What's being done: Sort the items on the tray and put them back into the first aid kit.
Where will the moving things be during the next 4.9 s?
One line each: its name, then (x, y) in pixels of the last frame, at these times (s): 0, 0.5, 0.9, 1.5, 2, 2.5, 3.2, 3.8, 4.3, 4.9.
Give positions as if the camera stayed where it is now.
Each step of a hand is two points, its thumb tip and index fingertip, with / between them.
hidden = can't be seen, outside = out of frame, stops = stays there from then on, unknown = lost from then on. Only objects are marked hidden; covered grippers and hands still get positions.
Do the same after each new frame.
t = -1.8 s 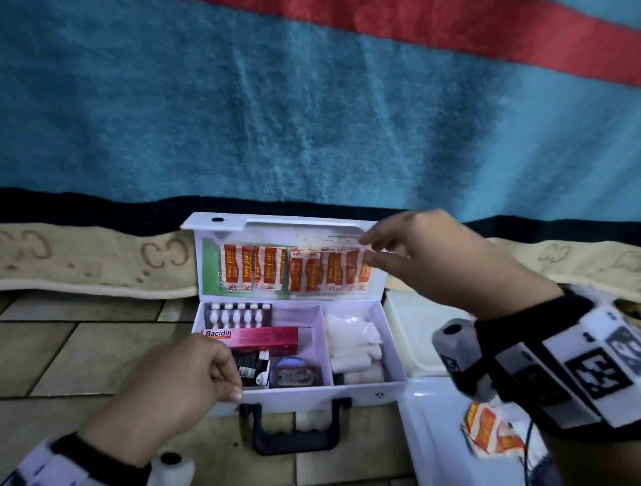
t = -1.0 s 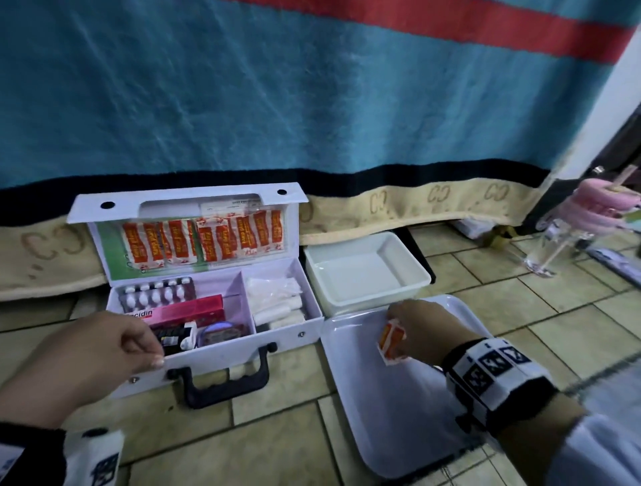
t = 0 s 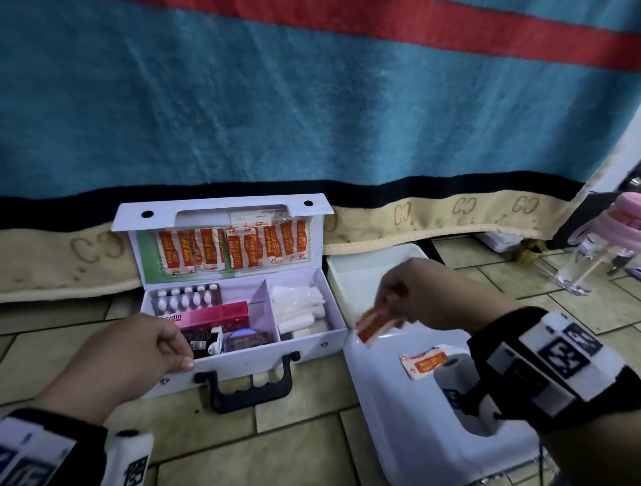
orange wrapped adhesive bandage: (374, 324) (275, 203) (273, 210) (266, 217) hidden hidden hidden hidden hidden hidden
white alcohol pad packet: hidden hidden hidden hidden hidden (459, 378) (465, 367) (476, 360) (501, 330) (409, 227)
white alcohol pad packet: hidden hidden hidden hidden hidden (455, 359) hidden hidden (471, 331) (351, 269)
left hand: (195, 369)/(187, 369) (197, 366)/(188, 366) (201, 367)/(201, 354) (200, 368)/(202, 353) (200, 365)/(205, 349) (195, 352)/(191, 360) (437, 409)/(435, 378) (453, 377)/(433, 348) (464, 340)/(459, 329) (349, 275)/(342, 281)
right hand: (388, 307)/(381, 315) (297, 201)/(291, 203) (291, 209)/(281, 208) (284, 212)/(272, 215) (286, 218)/(272, 222) (398, 281)/(388, 281) (464, 382)/(451, 343) (474, 345)/(477, 348) (483, 329)/(504, 330) (381, 241)/(393, 228)

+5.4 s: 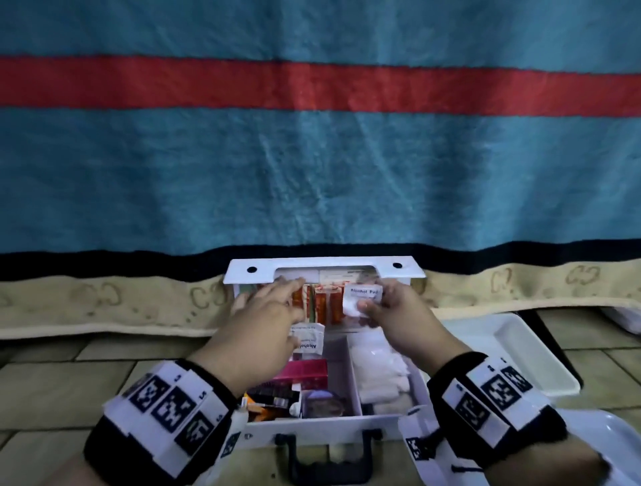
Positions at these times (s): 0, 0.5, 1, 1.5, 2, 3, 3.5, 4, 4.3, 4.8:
orange wrapped adhesive bandage: (513, 459) (513, 459) (513, 459) (513, 459) (513, 459) (513, 459) (513, 459) (513, 459) (485, 445) (485, 446)
white alcohol pad packet: (362, 300) (329, 292) (327, 304) (327, 292) (331, 297) (337, 309) stops
white alcohol pad packet: (306, 339) (306, 337) (306, 331) (306, 309) (320, 297) (354, 300) (347, 306) hidden hidden hidden
left hand: (307, 334)/(311, 325) (304, 332)/(308, 331) (305, 327)/(307, 322) (294, 297)/(300, 302) (299, 289)/(305, 299) (300, 307)/(321, 274) (316, 309)/(330, 268) (377, 354)/(375, 319) (375, 357)/(370, 322) (353, 325)/(344, 291)
right hand: (359, 302)/(353, 298) (335, 289)/(328, 286) (348, 288)/(335, 291) (347, 278)/(332, 278) (317, 304)/(317, 314) (379, 279)/(359, 285) (404, 271)/(377, 271) (492, 414)/(498, 399) (479, 450)/(496, 447) (476, 449)/(494, 423)

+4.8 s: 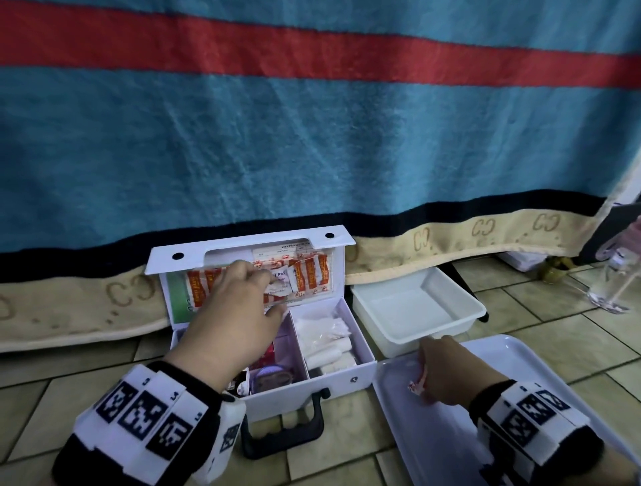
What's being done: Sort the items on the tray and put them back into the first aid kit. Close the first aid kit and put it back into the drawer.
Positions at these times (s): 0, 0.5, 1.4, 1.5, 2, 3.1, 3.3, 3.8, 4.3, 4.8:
white first aid kit: (272, 331) (272, 331) (272, 331) (272, 331) (272, 331) (260, 333) (263, 334) (271, 362) stops
orange wrapped adhesive bandage: (419, 383) (424, 387) (271, 265) (271, 265) (267, 273) hidden hidden hidden hidden hidden
left hand: (291, 295)/(280, 265) (284, 285)/(274, 250) (269, 312)/(270, 287) (269, 312)/(270, 288) (271, 317)/(276, 275) (211, 266)/(197, 243) (181, 256)/(188, 251) (206, 441)/(196, 415) (206, 425)/(212, 386) (214, 422)/(226, 363)
right hand: (411, 387)/(423, 361) (419, 395)/(435, 401) (275, 259)/(259, 257) (273, 253)/(261, 251) (263, 267)/(256, 262) (310, 240)/(322, 237) (318, 243)/(318, 231) (371, 389)/(364, 383) (392, 423)/(358, 386) (375, 421)/(352, 374)

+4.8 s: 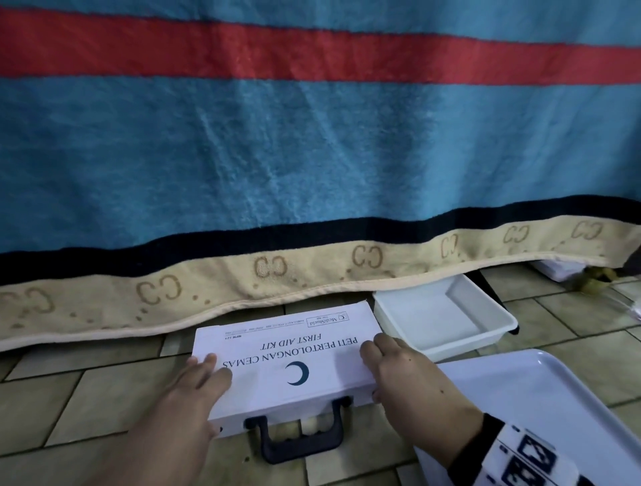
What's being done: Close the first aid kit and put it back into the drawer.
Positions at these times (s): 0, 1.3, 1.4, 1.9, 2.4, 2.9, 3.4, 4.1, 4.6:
white plastic container: (443, 317) (458, 294) (460, 296) (457, 315) (454, 317) (444, 318) (447, 318) (453, 317) (453, 317)
clear plastic lid: hidden (478, 322) (510, 321) (478, 324) (461, 318) (449, 318) (449, 317) (454, 312) (454, 312)
left hand: (234, 423)/(247, 365) (399, 300)/(437, 299) (403, 310)/(440, 311) (404, 293)/(396, 293) (414, 315)/(394, 299) (397, 314)/(388, 299) (425, 340)/(389, 293) (429, 326)/(397, 301) outside
right hand: (396, 433)/(374, 383) (537, 313)/(553, 314) (571, 312)/(586, 311) (514, 272)/(509, 283) (484, 275)/(497, 287) (475, 273)/(476, 278) (471, 279)/(486, 289) (512, 297)/(515, 284) outside

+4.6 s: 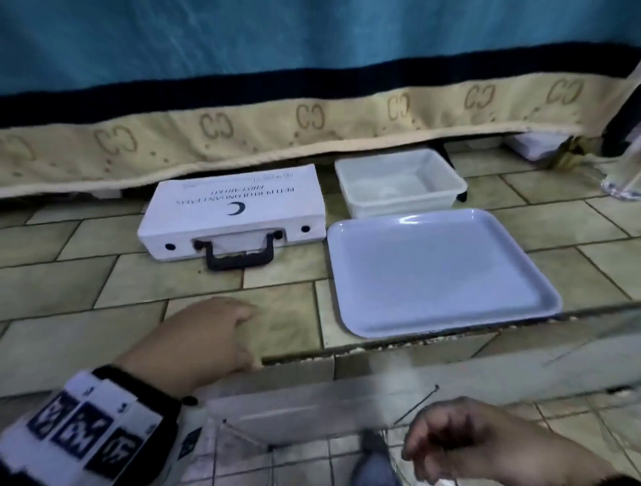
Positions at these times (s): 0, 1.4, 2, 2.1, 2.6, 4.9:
white first aid kit: (235, 212) (235, 212) (211, 232) (192, 261) outside (321, 414)
white plastic container: (399, 182) (399, 182) (399, 182) (399, 182) (399, 182) (502, 414)
clear plastic lid: (399, 175) (399, 175) (399, 175) (399, 175) (399, 175) (502, 408)
white wooden drawer: (421, 391) (392, 476) outside stops
left hand: (266, 358)/(265, 303) (221, 309)/(188, 278) (104, 243)/(131, 249) (71, 270)/(87, 276) outside (458, 472)/(448, 426)
right hand: (424, 470)/(410, 457) outside (284, 244)/(297, 207) (267, 267)/(282, 223) outside/(384, 440) (569, 440)/(575, 430)

